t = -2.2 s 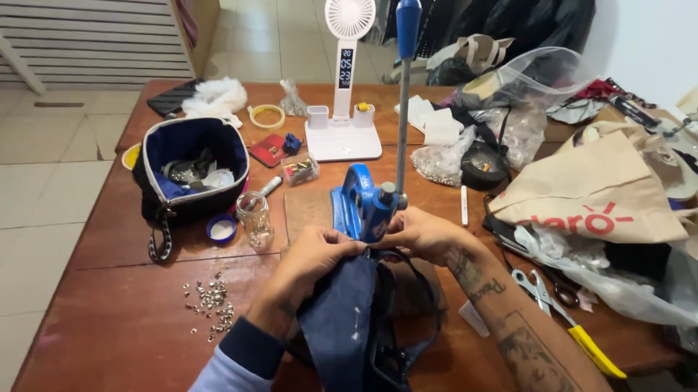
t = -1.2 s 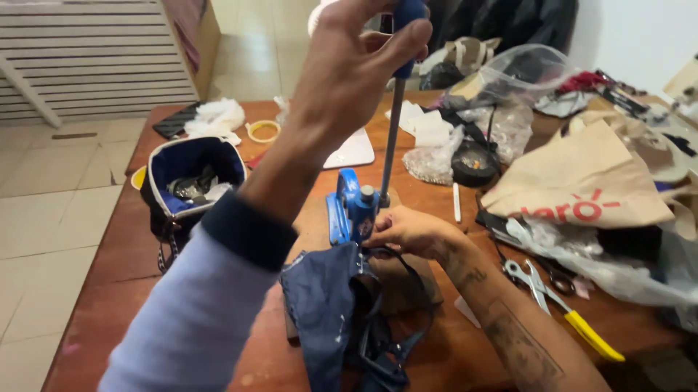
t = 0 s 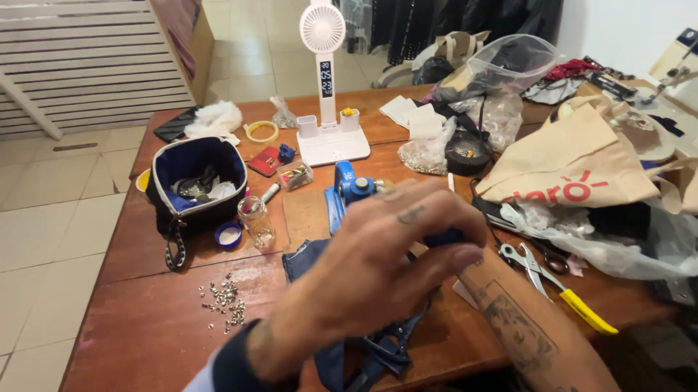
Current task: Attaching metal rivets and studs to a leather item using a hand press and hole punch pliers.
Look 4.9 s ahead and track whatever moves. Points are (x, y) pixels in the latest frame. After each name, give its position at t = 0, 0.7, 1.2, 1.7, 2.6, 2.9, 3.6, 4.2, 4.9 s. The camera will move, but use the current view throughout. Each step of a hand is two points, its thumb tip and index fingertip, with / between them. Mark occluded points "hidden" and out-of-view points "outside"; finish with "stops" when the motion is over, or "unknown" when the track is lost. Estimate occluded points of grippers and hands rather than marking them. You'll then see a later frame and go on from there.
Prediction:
navy studded garment with straps: (365, 351) (331, 303) (333, 300) (330, 300) (335, 309) (335, 309) (334, 308) (336, 278) (342, 298)
hand press lever with blue grip: (438, 234) (399, 256) (393, 251) (387, 247) (394, 111) (375, 95) (378, 216) (405, 256) (375, 86)
left hand: (472, 261)/(475, 236) (458, 349)/(458, 343) unknown
right hand: (360, 229)/(363, 229) (366, 238)/(364, 239) (370, 217)/(368, 217) (373, 205)/(370, 201) (397, 139)/(468, 26) outside (389, 237)/(388, 271) (406, 265)/(420, 276) outside/(339, 2)

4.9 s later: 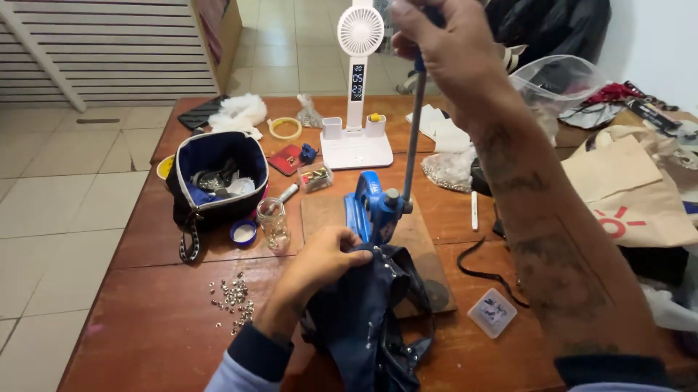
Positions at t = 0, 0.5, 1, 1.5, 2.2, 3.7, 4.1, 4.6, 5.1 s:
navy studded garment with straps: (360, 318) (364, 321) outside outside outside outside outside outside outside
hand press lever with blue grip: (419, 98) (398, 175) stops
left hand: (365, 255)/(355, 247) (368, 260)/(369, 263) (374, 363)/(371, 371) outside outside outside outside outside outside
right hand: (402, 3)/(396, 6) (448, 147)/(442, 139) (422, 385)/(399, 363) (490, 382)/(495, 390) outside (406, 385)/outside (402, 384)/outside outside outside/(389, 385)

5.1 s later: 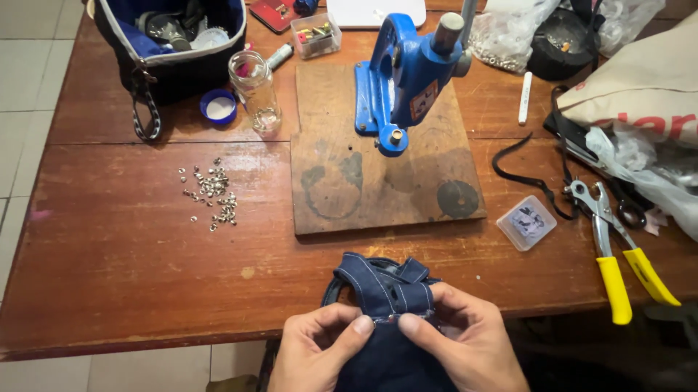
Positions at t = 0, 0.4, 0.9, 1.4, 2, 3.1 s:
navy studded garment with straps: (384, 338) (400, 321) (424, 309) (424, 296) outside (372, 298)
left hand: (366, 324)/(374, 326) (364, 315)/(370, 286) (374, 304)/(391, 254) (370, 296)/(363, 274) outside/(425, 366) (353, 294)/(364, 278)
right hand: (411, 324)/(403, 306) (435, 294)/(429, 279) (517, 297)/(505, 258) (517, 307)/(486, 277) (521, 363)/(541, 307) (388, 293)/(379, 284)

